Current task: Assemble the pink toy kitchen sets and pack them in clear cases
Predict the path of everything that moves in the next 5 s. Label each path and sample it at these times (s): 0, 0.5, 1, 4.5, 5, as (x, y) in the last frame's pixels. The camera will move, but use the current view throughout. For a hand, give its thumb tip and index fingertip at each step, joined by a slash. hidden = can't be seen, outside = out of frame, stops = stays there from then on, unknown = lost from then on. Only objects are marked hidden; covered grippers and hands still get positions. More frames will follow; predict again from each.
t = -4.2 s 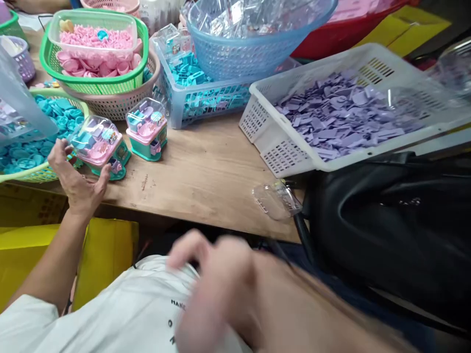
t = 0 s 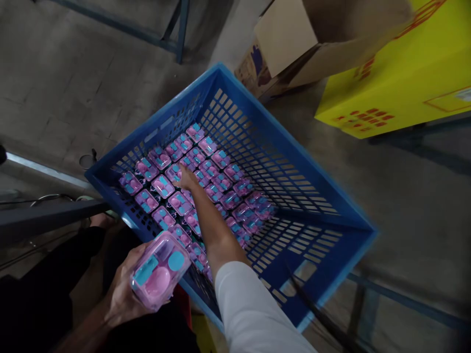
pink toy kitchen set with clear lid: hidden (169, 239) (212, 253) hidden hidden
right hand: (172, 183)/(178, 163) (187, 180)/(184, 174) (241, 272)/(218, 236) outside outside

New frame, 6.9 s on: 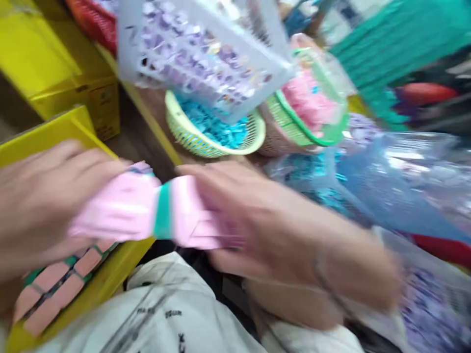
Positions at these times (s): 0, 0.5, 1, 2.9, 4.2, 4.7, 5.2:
teal toy base with pink top: hidden (272, 222) (249, 180) (249, 180) (261, 196) (253, 180) (255, 165)
teal toy base with pink top: hidden hidden hidden (346, 237) (331, 224) (324, 208) (319, 201)
teal toy base with pink top: hidden hidden hidden (339, 270) (370, 288) stops

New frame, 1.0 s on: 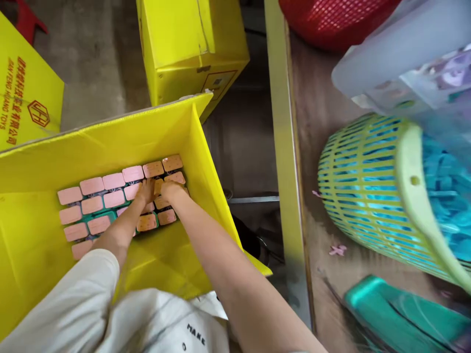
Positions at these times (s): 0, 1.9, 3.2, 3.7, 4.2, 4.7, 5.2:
teal toy base with pink top: (408, 322) (408, 322) (412, 322) (393, 277) (408, 248) (447, 227) (447, 227)
left hand: (160, 189)/(157, 182) outside outside outside outside outside outside
right hand: (162, 196)/(161, 190) outside outside outside outside outside outside

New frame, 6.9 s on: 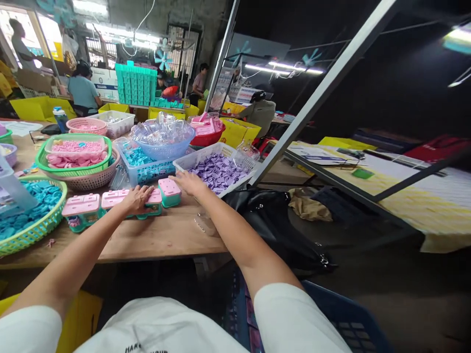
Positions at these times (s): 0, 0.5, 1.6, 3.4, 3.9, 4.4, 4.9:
teal toy base with pink top: (169, 191) (174, 197) (182, 199) stops
small purple plastic pieces: hidden hidden (208, 172) (206, 165) (205, 167) (206, 163) (204, 157)
left hand: (151, 209)/(154, 188) (152, 207)/(155, 187) (206, 177)/(206, 174) (208, 158)/(208, 158) (207, 162)/(207, 160) (208, 155)/(209, 158) (204, 150)/(204, 154)
right hand: (182, 185)/(168, 178) (173, 203)/(175, 185) (219, 185)/(215, 182) (210, 168)/(214, 174) (216, 168)/(213, 167) (213, 159)/(213, 161) (214, 183)/(215, 181)

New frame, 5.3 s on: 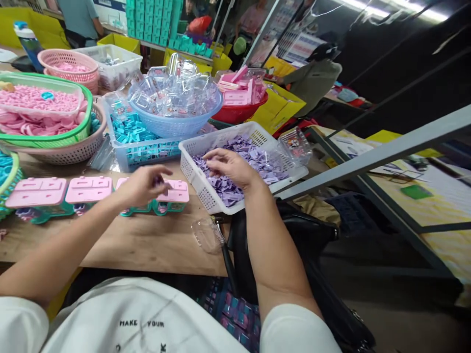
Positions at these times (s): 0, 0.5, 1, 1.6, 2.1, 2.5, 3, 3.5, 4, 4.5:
small purple plastic pieces: (160, 182) hidden hidden hidden (151, 206) (145, 180) (144, 183) (100, 186) (95, 181) (93, 181)
small purple plastic piece: (208, 163) (183, 186) (182, 186) (180, 186) (179, 186) (178, 188) stops
right hand: (204, 164)/(201, 160) (179, 187)/(174, 187) (179, 183)/(176, 187) (178, 183)/(171, 182) (168, 189)/(166, 177) (146, 181)/(145, 179) (148, 183)/(142, 184) (95, 182)/(97, 177) (100, 183)/(99, 182) (97, 186)/(92, 186)

